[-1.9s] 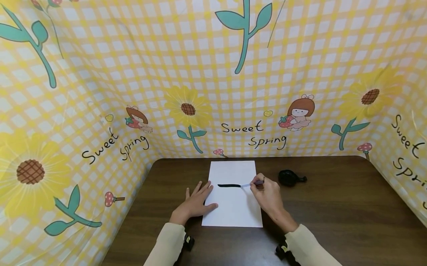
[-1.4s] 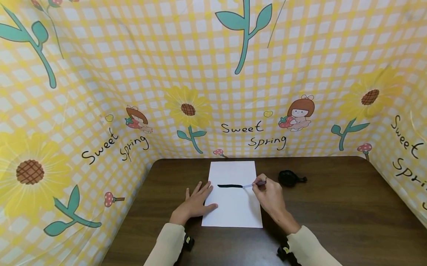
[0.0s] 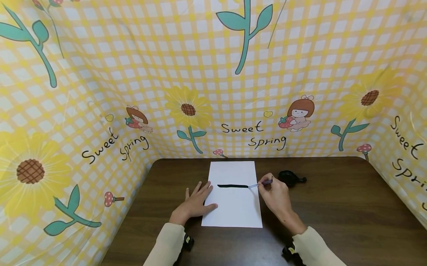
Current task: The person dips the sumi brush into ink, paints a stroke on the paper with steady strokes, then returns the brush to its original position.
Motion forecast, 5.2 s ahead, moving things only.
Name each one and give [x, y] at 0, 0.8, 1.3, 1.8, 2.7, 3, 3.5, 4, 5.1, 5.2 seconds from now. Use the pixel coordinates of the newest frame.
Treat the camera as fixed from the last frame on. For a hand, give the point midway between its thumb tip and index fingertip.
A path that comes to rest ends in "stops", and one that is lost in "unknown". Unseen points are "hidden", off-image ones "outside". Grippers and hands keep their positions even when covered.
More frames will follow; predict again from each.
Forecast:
sumi ink brush: [261, 184] [263, 184] [265, 183] [269, 181] [281, 176] [285, 174] [295, 170] [304, 165] [310, 164] [309, 164]
right hand: [252, 182] [255, 182] [257, 181] [261, 179] [272, 174] [276, 173] [286, 168] [294, 164] [300, 163] [300, 163]

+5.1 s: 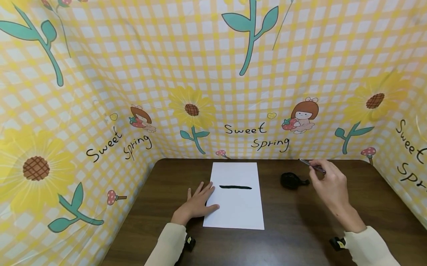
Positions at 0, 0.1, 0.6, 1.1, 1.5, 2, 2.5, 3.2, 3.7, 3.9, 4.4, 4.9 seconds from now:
sumi ink brush: [313, 166] [313, 166] [312, 170] [309, 174] [307, 176] [306, 180] [305, 184] [304, 189] [305, 194] [304, 195] stops
right hand: [303, 165] [303, 165] [300, 168] [299, 173] [298, 177] [295, 182] [294, 185] [295, 191] [295, 196] [292, 195] [293, 200] [290, 199]

